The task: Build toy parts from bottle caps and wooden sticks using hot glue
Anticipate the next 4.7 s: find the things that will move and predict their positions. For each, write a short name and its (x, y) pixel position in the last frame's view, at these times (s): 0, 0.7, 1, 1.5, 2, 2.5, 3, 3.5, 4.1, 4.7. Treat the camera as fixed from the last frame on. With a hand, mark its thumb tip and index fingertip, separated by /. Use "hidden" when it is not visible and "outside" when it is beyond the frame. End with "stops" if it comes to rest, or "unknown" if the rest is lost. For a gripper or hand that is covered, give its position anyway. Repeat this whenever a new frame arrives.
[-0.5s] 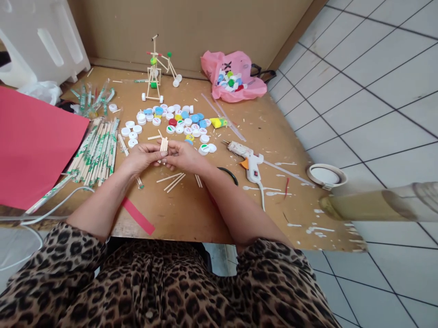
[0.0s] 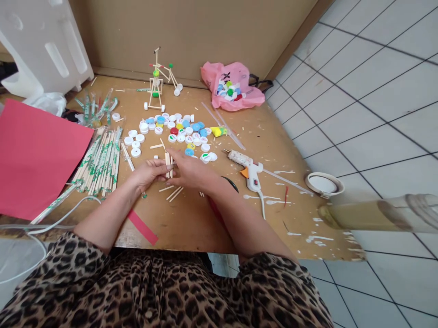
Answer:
bunch of short wooden sticks: (168, 165) (172, 170) (174, 174) (173, 173) (176, 171) (176, 170) (172, 170) (172, 170) (172, 172) (172, 168)
left hand: (182, 171)/(172, 171) (182, 176)/(178, 175) (184, 183)/(178, 179) (183, 181)/(178, 178) (181, 170)/(182, 175) (184, 174)/(180, 175) (186, 179)/(177, 175) (182, 177)/(178, 175) stops
right hand: (166, 180)/(161, 153) (166, 185)/(164, 158) (168, 186)/(167, 161) (166, 185)/(163, 161) (169, 183)/(167, 159) (167, 181)/(166, 157) (161, 187)/(162, 153) (165, 180)/(164, 157) (165, 182)/(164, 158) (163, 178)/(165, 155)

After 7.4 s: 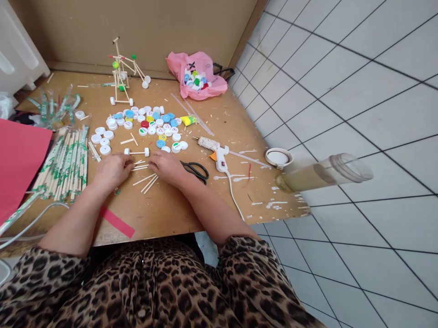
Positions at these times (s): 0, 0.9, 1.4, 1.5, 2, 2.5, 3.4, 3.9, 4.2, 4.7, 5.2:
pair of white bottle caps with green print: (178, 147) (175, 148) (153, 151) (146, 158) (140, 155) (132, 151) (125, 143) (124, 143) (128, 146) stops
black scissors: (194, 169) (194, 169) (194, 169) (194, 169) (194, 169) (183, 169) (150, 149) (150, 154) stops
left hand: (130, 163)/(133, 164) (129, 163)/(132, 167) (148, 163)/(146, 148) (153, 166)/(150, 148) (148, 161)/(145, 149) (138, 153)/(140, 142) (129, 147)/(134, 136) (129, 147)/(135, 137) (135, 149)/(139, 140) (135, 149)/(137, 142) (137, 147)/(140, 147)
right hand: (148, 162)/(147, 166) (178, 150)/(173, 146) (153, 153)/(159, 148) (146, 158)/(154, 154) (178, 160)/(178, 159) (192, 176)/(185, 163) (167, 164)/(151, 171) (164, 168)/(149, 176) (163, 167)/(149, 176) (162, 167)/(145, 175) (159, 169)/(147, 175)

